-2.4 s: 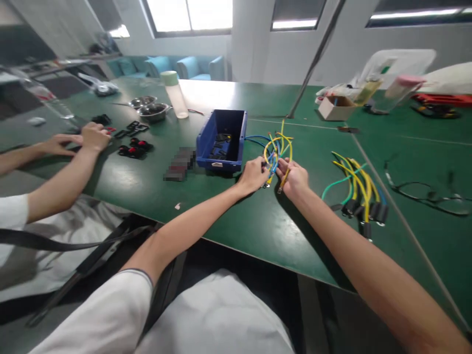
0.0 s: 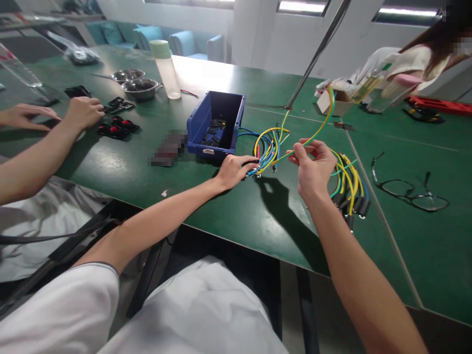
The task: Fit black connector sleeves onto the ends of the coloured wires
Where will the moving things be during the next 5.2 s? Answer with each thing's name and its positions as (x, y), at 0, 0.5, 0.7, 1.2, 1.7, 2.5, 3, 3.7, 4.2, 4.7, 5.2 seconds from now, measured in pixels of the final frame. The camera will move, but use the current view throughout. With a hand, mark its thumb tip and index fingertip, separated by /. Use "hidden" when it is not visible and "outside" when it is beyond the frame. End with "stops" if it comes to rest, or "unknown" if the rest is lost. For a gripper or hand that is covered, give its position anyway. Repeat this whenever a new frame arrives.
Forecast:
yellow wire: (310, 141) (312, 143) (310, 146) (319, 147) (316, 147) (315, 147) (321, 146) (323, 146) (323, 149) (321, 149) (315, 149)
black connector sleeve: (251, 162) (250, 162) (250, 162) (252, 162) (251, 161) (248, 160) (249, 162) (249, 156) (247, 154) (248, 157) (248, 158)
left hand: (258, 165)/(260, 162) (260, 164)/(261, 159) (259, 163)/(261, 159) (262, 166)/(263, 160) (257, 161)/(262, 160) (258, 164)/(260, 160) (259, 166)/(259, 160) (257, 158)/(258, 155) stops
right hand: (296, 143)/(300, 142) (300, 144)/(302, 145) (301, 144)/(304, 147) (311, 144)/(321, 145) (310, 142)/(319, 144) (308, 143)/(318, 147) (308, 144)/(318, 146) (309, 142)/(319, 146) (305, 145)/(316, 149) (301, 146)/(312, 150) (296, 148)/(306, 150)

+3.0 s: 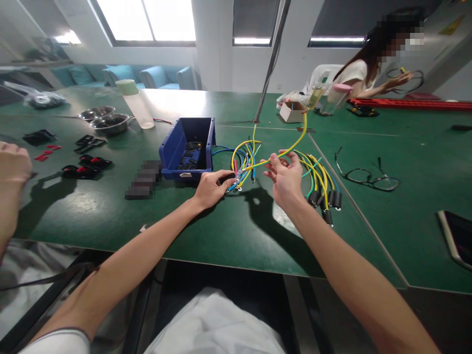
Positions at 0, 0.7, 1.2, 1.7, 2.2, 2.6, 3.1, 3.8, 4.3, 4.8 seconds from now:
yellow wire: (283, 153) (285, 153) (285, 156) (283, 156) (279, 157) (276, 157) (272, 160) (274, 159) (276, 158) (278, 156)
black connector sleeve: (226, 178) (224, 173) (221, 171) (224, 174) (224, 175) (225, 176) (227, 177) (232, 170) (235, 171) (237, 171)
right hand: (271, 153)/(281, 154) (272, 152)/(283, 153) (270, 155)/(281, 156) (266, 156)/(277, 157) (262, 159)/(273, 158) (259, 160)/(270, 159) (257, 161)/(267, 160) (259, 160)/(271, 161) stops

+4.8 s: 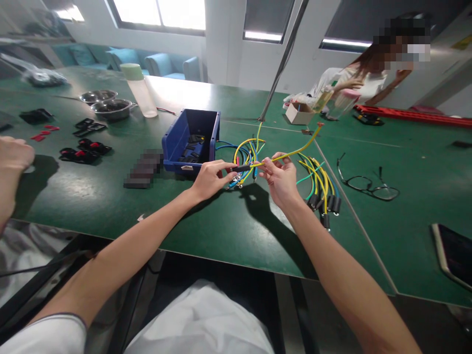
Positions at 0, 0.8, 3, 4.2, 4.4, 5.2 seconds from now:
yellow wire: (285, 156) (293, 154) (322, 177) (327, 180) stops
black connector sleeve: (241, 168) (251, 166) hidden hidden hidden hidden
black connector sleeve: hidden hidden (195, 135) (202, 147) (206, 151) (227, 168)
left hand: (237, 174)/(238, 168) (218, 155)/(222, 151) (195, 137)/(198, 130) (208, 148)/(207, 145) (212, 152)/(211, 149) (230, 172)/(234, 169)
right hand: (265, 159)/(276, 157) (272, 155)/(279, 152) (323, 187)/(332, 182) (254, 164)/(259, 171) (256, 164)/(260, 170) (254, 179)/(254, 178)

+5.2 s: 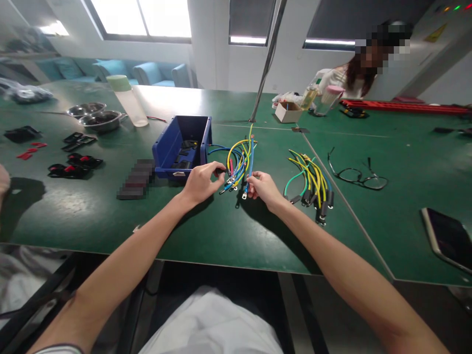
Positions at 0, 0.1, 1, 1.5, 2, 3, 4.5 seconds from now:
blue wire: (251, 167) (250, 166) (256, 162) (259, 161) (259, 158) (268, 160) (276, 159)
black connector sleeve: (220, 172) (222, 175) (225, 179) stops
left hand: (223, 175)/(226, 172) (226, 180)/(229, 176) (230, 182)/(234, 177) (229, 181)/(229, 179) (231, 183)/(228, 182) (232, 183)/(234, 177) (233, 184)/(233, 180)
right hand: (247, 180)/(247, 179) (248, 180)/(247, 179) (250, 174)/(253, 174) (251, 172)/(257, 170) (251, 170)/(258, 169) (252, 170)/(258, 167) (255, 168)/(261, 166)

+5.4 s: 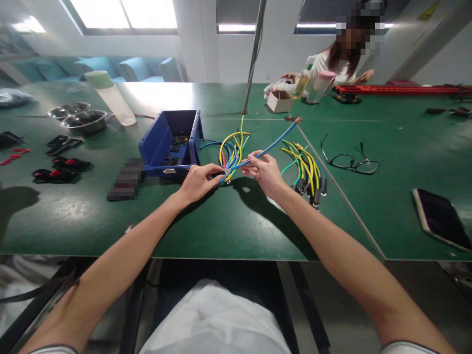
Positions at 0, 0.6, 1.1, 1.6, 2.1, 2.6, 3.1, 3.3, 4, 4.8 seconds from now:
right hand: (247, 155)/(253, 157) (242, 159)/(247, 158) (242, 161)/(249, 160) (242, 159)/(249, 160) (242, 159)/(250, 159) (243, 158)/(251, 160) (242, 160)/(250, 159) (241, 161)/(250, 158) (240, 163)/(248, 161) (239, 164)/(247, 162)

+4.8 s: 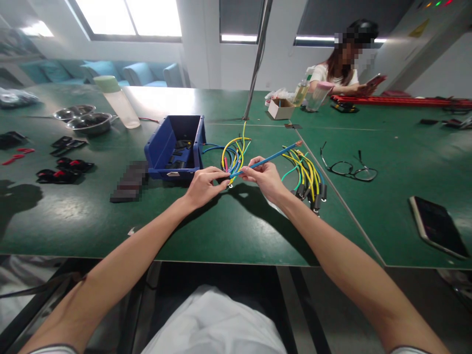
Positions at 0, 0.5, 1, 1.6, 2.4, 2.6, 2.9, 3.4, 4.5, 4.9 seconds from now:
blue wire: (267, 159) (266, 161) (265, 161) (264, 161) (263, 155) (262, 155) (264, 155) (266, 155) (284, 145) (288, 151)
black connector sleeve: (223, 179) (224, 179) (224, 179) (223, 179) (227, 179) (229, 180) (230, 180) (236, 177) (261, 175) (271, 179)
right hand: (243, 168)/(250, 167) (242, 168)/(249, 168) (242, 169)/(249, 168) (241, 168)/(248, 169) (244, 165)/(249, 165) (249, 159)/(248, 164) (256, 153)/(253, 158) (261, 151)/(262, 151) (279, 143)/(283, 137) (283, 147)/(285, 142)

